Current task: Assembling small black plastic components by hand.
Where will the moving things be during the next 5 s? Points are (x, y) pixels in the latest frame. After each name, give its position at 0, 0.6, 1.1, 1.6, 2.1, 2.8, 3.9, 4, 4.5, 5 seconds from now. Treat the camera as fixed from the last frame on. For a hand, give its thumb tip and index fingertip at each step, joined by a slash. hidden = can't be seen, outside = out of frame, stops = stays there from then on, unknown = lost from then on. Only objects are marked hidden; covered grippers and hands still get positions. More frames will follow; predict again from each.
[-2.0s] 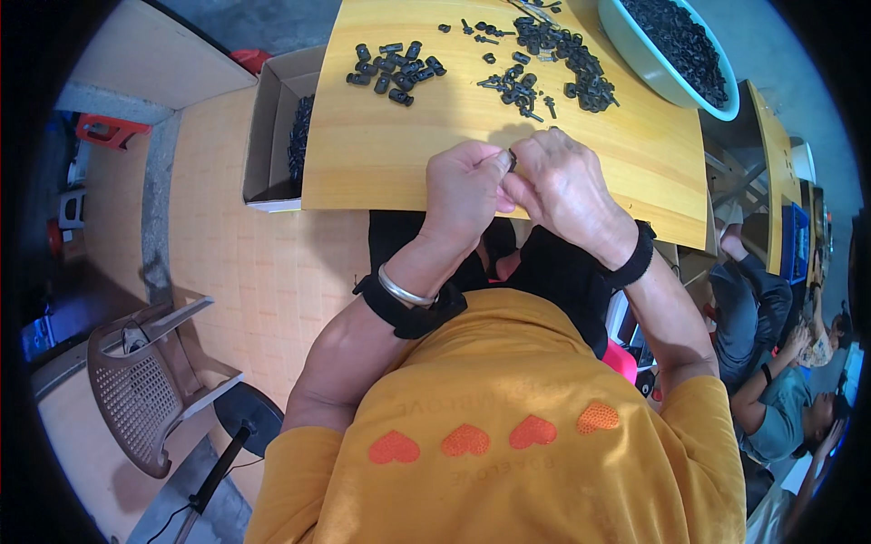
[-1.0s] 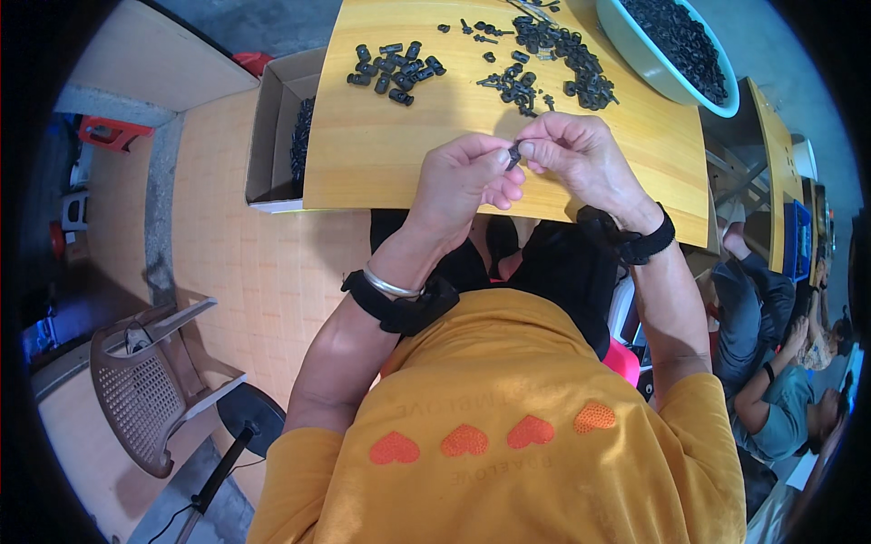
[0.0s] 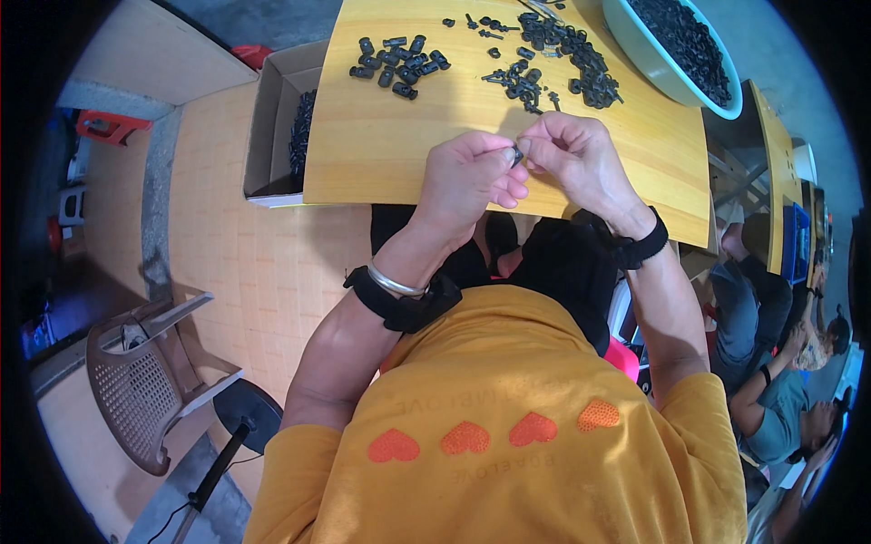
black cord lock: (516, 155) (519, 148) (517, 154) (512, 149) (376, 84) (389, 92) stops
black cord lock barrel: hidden hidden hidden hidden hidden (566, 56) (524, 117) (527, 122) (530, 123) (517, 117)
left hand: (511, 151)/(516, 149) (512, 149)/(517, 150) (512, 147)/(517, 152) (504, 142)/(507, 144) (376, 86)/(369, 82) (469, 104)/(468, 94) (503, 102)/(514, 121) (507, 108)/(517, 123) (529, 130)/(535, 125) (515, 120)/(520, 115)
right hand: (526, 144)/(525, 152) (522, 159)/(524, 159) (517, 173)/(531, 156) (510, 171)/(518, 146) (606, 112)/(603, 102) (578, 60)/(574, 47) (542, 129)/(539, 121) (540, 129)/(536, 125) (547, 125)/(550, 126) (579, 59)/(574, 55)

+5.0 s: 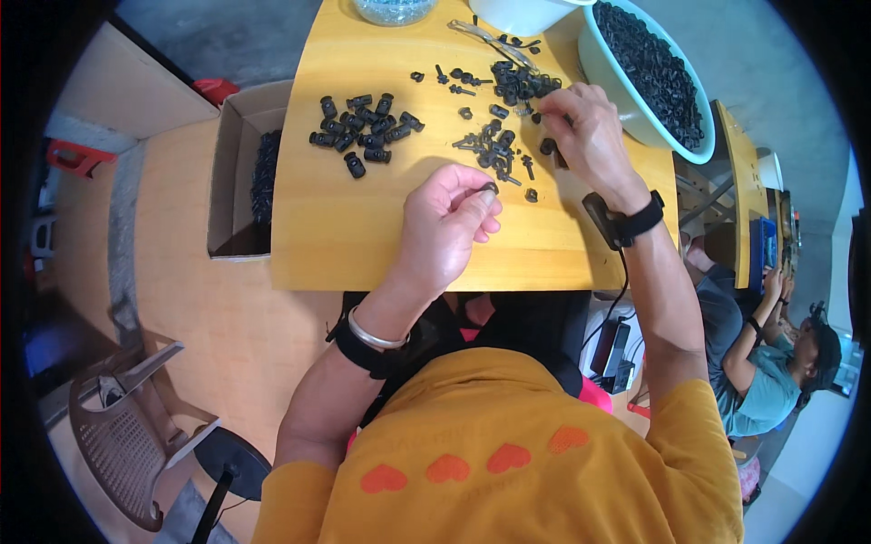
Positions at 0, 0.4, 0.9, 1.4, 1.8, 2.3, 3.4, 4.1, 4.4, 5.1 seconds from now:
black cord lock barrel: (489, 189) (488, 188) (487, 192) (500, 219) (514, 239) (510, 244) (486, 207) (490, 213) (489, 215) (496, 222)
small metal spring: (525, 112) (520, 109) (516, 159) (507, 214) hidden hidden hidden hidden hidden hidden
left hand: (487, 193)/(492, 185) (486, 194)/(492, 186) (486, 198)/(487, 185) (500, 222)/(502, 208) (511, 238)/(516, 225) (507, 244)/(513, 230) (485, 208)/(490, 198) (485, 213)/(491, 200) (486, 214)/(490, 203) (490, 220)/(493, 208)
right hand: (553, 114)/(547, 109) (533, 102)/(529, 98) (530, 162)/(526, 161) (515, 213)/(514, 214) (525, 226)/(522, 219) (525, 226)/(503, 218) (577, 164)/(574, 165) (534, 191)/(535, 187) (525, 191)/(533, 191) (531, 197)/(525, 192)

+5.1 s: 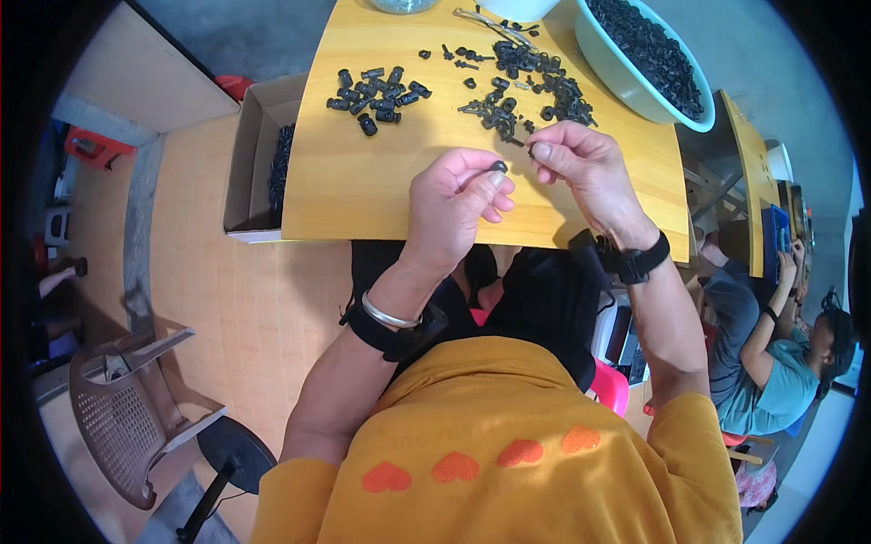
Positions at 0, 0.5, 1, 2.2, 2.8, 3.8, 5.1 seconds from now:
black cord lock barrel: (498, 169) (509, 175) (507, 177) (501, 178) (409, 132) (384, 125) (384, 125)
small black plunger: (532, 151) (513, 165) (512, 172) hidden hidden hidden hidden
left hand: (493, 172)/(497, 164) (509, 182)/(511, 174) (506, 187)/(507, 181) (497, 179)/(503, 182) (412, 131)/(423, 134) (466, 135)/(463, 119) (493, 74)/(497, 74)
right hand: (533, 153)/(527, 150) (523, 167)/(514, 161) (519, 181)/(519, 171) (502, 205)/(509, 182) (519, 182)/(531, 143) (555, 90)/(553, 83) (563, 138)/(573, 144)

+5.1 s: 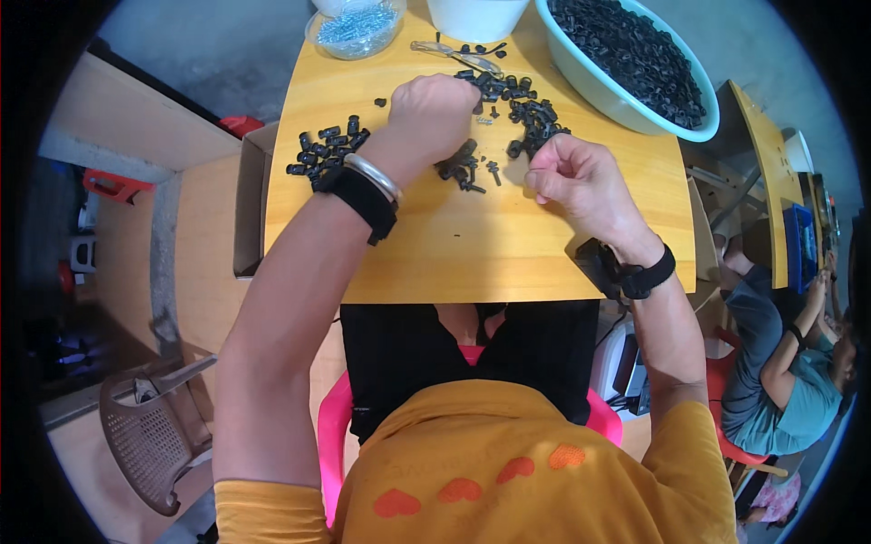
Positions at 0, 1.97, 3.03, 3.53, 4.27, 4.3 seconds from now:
black cord lock barrel: (476, 106) (470, 197) (479, 230) (452, 218) (457, 224) (457, 226)
small metal spring: hidden (497, 105) (485, 225) (463, 230) (464, 221) (464, 222)
left hand: (456, 111)/(462, 109) (468, 202)/(476, 195) (471, 241)/(483, 219) (434, 211)/(444, 203) (442, 228)/(448, 216) (444, 230)/(451, 217)
right hand: (530, 178)/(543, 183) (509, 107)/(512, 104) (499, 231)/(506, 220) (476, 233)/(483, 228) (471, 220)/(483, 225) (471, 220)/(484, 225)

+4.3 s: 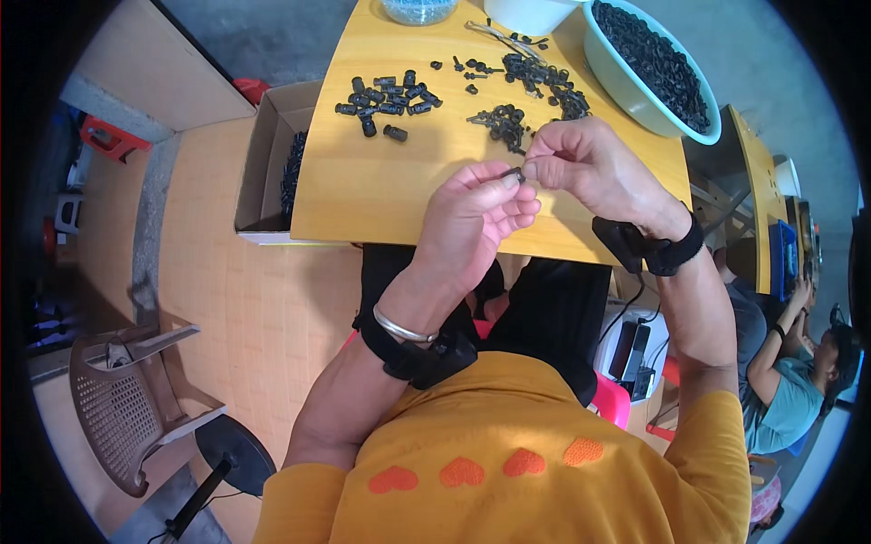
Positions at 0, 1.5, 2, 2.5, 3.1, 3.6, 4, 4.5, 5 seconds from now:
black cord lock barrel: (513, 175) (498, 181) (510, 180) (528, 188) (535, 201) (531, 204) (528, 199) (522, 190) (518, 186)
small black plunger: hidden (555, 163) (554, 172) (552, 185) (545, 200) (536, 200) (531, 194) (525, 188) (519, 181)
left hand: (504, 176)/(508, 167) (499, 190)/(501, 179) (511, 187)/(513, 175) (527, 196)/(531, 183) (531, 211)/(538, 195) (530, 212)/(534, 199) (529, 202)/(532, 201) (518, 199)/(524, 199) (514, 191)/(526, 189)
right hand: (531, 170)/(539, 177) (569, 163)/(567, 158) (555, 170)/(559, 169) (559, 167)/(549, 171) (550, 189)/(542, 194) (538, 186)/(537, 188) (534, 179)/(532, 193) (536, 191)/(526, 189) (517, 214)/(522, 177)

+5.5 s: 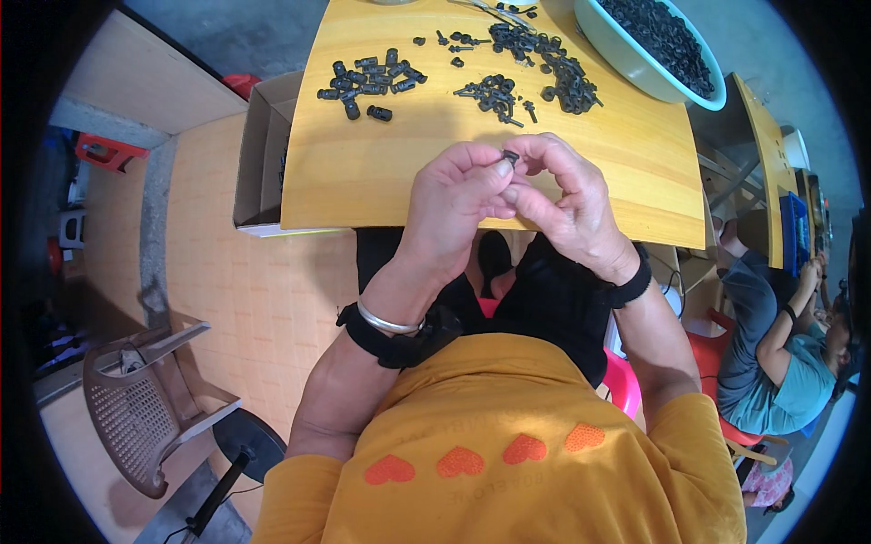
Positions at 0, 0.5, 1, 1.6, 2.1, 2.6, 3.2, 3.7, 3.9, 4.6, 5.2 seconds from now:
black cord lock barrel: (509, 159) (527, 170) (523, 163) (514, 166) (515, 173) (521, 171) (521, 172) (517, 170) (517, 170) (475, 146) (414, 120)
small black plunger: (512, 155) (530, 166) (527, 156) hidden hidden hidden hidden (522, 164) (520, 165) hidden hidden
left hand: (502, 162)/(513, 161) (514, 172)/(527, 174) (521, 170)/(526, 160) (516, 173)/(520, 166) (515, 175)/(520, 171) (512, 166)/(523, 167) (519, 169)/(529, 172) (509, 171)/(517, 172) (509, 172)/(517, 174) (468, 147)/(473, 149) (398, 108)/(386, 104)
right hand: (511, 186)/(514, 150) (541, 171)/(522, 160) (538, 148)/(535, 148) (522, 159)/(529, 158) (521, 168)/(524, 167) (528, 157)/(528, 161) (531, 158)/(527, 166) (517, 204)/(527, 164) (511, 199)/(524, 163) (496, 189)/(506, 145) (578, 168)/(579, 141)

